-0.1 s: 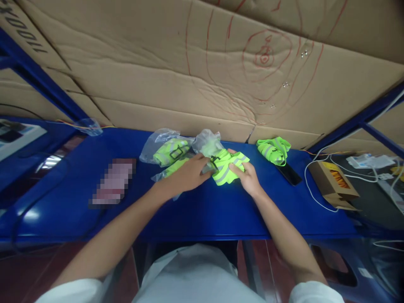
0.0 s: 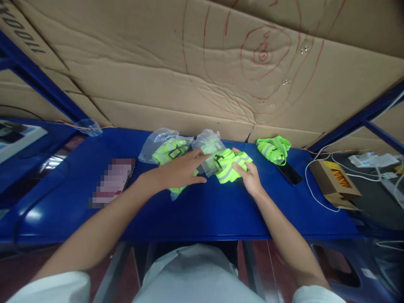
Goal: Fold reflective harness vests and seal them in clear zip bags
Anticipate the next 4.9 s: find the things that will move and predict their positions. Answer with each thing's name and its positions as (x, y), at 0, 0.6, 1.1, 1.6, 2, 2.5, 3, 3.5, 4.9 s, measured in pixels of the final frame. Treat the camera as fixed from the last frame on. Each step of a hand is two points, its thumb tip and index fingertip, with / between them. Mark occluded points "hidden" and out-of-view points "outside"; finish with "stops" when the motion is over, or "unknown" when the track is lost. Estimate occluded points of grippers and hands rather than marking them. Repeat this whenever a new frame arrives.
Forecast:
neon reflective harness vest: (232, 165) (272, 149) (232, 175) (222, 184) (224, 187) (222, 183) (219, 194) (224, 190) (199, 188)
clear zip bag: (210, 165) (225, 159) (213, 179) (210, 183) (214, 185) (212, 188) (214, 196) (216, 196) (199, 190)
left hand: (207, 177)/(213, 157) (226, 171)/(237, 147) (219, 188)/(224, 160) (210, 187)/(225, 161) (221, 197)/(225, 158) (216, 193)/(224, 158) (218, 205)/(227, 168) (216, 203)/(230, 170) (234, 189)/(246, 162)
right hand: (233, 163)/(231, 153) (275, 147)/(280, 136) (232, 170)/(227, 163) (220, 179)/(218, 166) (226, 174)/(220, 174) (218, 187)/(219, 169) (213, 206)/(211, 184) (219, 189)/(221, 182) (238, 176)/(222, 173)

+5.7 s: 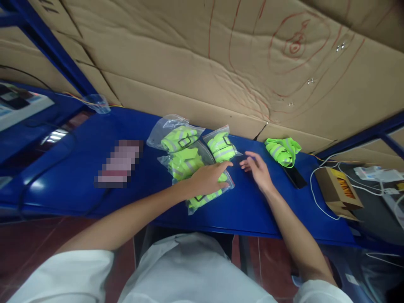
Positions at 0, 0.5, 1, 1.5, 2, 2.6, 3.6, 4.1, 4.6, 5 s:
neon reflective harness vest: (205, 194) (208, 193) (208, 195) (208, 195) (209, 196) (219, 170) (207, 197) (209, 195) (212, 198) (213, 189)
clear zip bag: (207, 194) (210, 193) (210, 195) (210, 195) (210, 197) (223, 167) (209, 194) (210, 192) (212, 195) (214, 186)
left hand: (227, 183)/(232, 164) (228, 188)/(234, 167) (228, 188)/(235, 171) (228, 189)/(234, 173) (228, 190)/(233, 174) (227, 176)/(230, 149) (214, 177)/(211, 178) (212, 172)/(215, 172) (207, 175)/(201, 180) (212, 164)/(207, 153)
right hand: (247, 156)/(244, 154) (244, 137)/(245, 138) (246, 135)/(245, 136) (249, 130)/(247, 132) (249, 140)/(252, 136) (234, 164)/(235, 153) (229, 188)/(222, 188) (224, 188)/(224, 188) (230, 183)/(240, 187) (234, 170)/(235, 168)

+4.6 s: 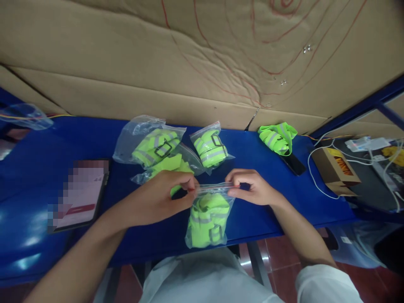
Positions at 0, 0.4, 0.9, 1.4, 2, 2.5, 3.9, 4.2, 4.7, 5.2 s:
neon reflective harness vest: (209, 220) (209, 206) (209, 200) (208, 201) (210, 206) (212, 202) (212, 214) (218, 201) (220, 198) (213, 199)
clear zip bag: (209, 215) (210, 201) (210, 195) (209, 197) (210, 202) (213, 199) (212, 211) (218, 198) (220, 195) (213, 196)
left hand: (198, 191)/(191, 198) (201, 176)/(193, 163) (202, 169)/(199, 158) (200, 172)/(201, 166) (213, 178)/(206, 182) (211, 176)/(206, 178) (215, 186)/(214, 187) (210, 178)/(214, 181) (207, 175)/(213, 177) (209, 176)/(203, 182)
right hand: (228, 194)/(240, 195) (230, 175)/(230, 171) (231, 171)/(230, 163) (230, 172)/(232, 173) (224, 178)/(227, 179) (227, 176)/(230, 176) (219, 186)/(219, 183) (229, 176)/(230, 176) (233, 168)/(232, 170) (226, 176)/(228, 176)

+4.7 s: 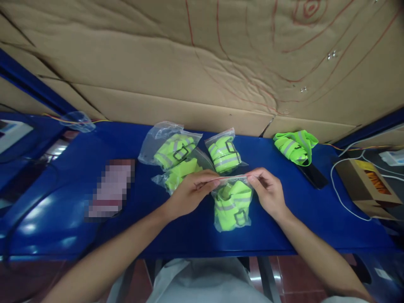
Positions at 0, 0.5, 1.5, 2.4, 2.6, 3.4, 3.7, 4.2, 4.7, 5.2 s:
neon reflective harness vest: (232, 206) (225, 207) (231, 201) (230, 195) (233, 192) (233, 190) (236, 173) (280, 132) (274, 133) (271, 136)
clear zip bag: (232, 203) (225, 205) (232, 196) (231, 191) (234, 188) (234, 186) (235, 168) (284, 127) (277, 130) (273, 133)
left hand: (221, 182)/(226, 184) (223, 183)/(216, 188) (218, 177)/(223, 176) (215, 176)/(218, 162) (224, 188)/(222, 163) (229, 207)/(225, 170) (223, 185)/(221, 162) (177, 160)/(172, 140) (139, 204)/(142, 203) (188, 196)/(179, 175)
right hand: (247, 176)/(245, 178) (239, 184)/(242, 184) (251, 172)/(243, 172) (249, 174)/(241, 172) (252, 174)/(244, 171) (243, 207)/(236, 168) (234, 196)/(236, 170) (267, 145)/(277, 136) (262, 141)/(292, 129) (229, 176)/(233, 155)

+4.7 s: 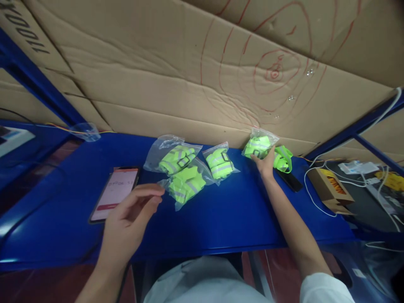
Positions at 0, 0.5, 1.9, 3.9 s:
bagged neon reflective vest: (186, 184) (186, 184) (214, 164) (206, 148)
neon reflective harness vest: (283, 158) (283, 158) (283, 158) (316, 146)
left hand: (159, 195)/(160, 195) (190, 197)/(183, 178) (197, 163)/(203, 166) (201, 191)/(203, 175)
right hand: (250, 152)/(272, 144) (225, 180)/(228, 162) (222, 186)/(228, 164) (314, 154)/(324, 144)

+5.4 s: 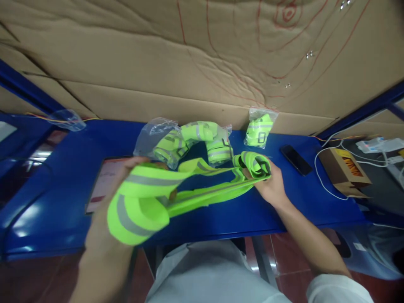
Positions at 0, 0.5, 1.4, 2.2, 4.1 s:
neon reflective harness vest: (196, 187) (239, 202) (227, 189) (215, 186) hidden
left hand: (136, 178)/(146, 155) (218, 248)/(241, 224) (227, 197)/(233, 186) (235, 151)/(249, 135) unknown
right hand: (241, 173)/(243, 160) (278, 205)/(276, 182) (263, 176)/(270, 163) (246, 157)/(243, 126) unknown

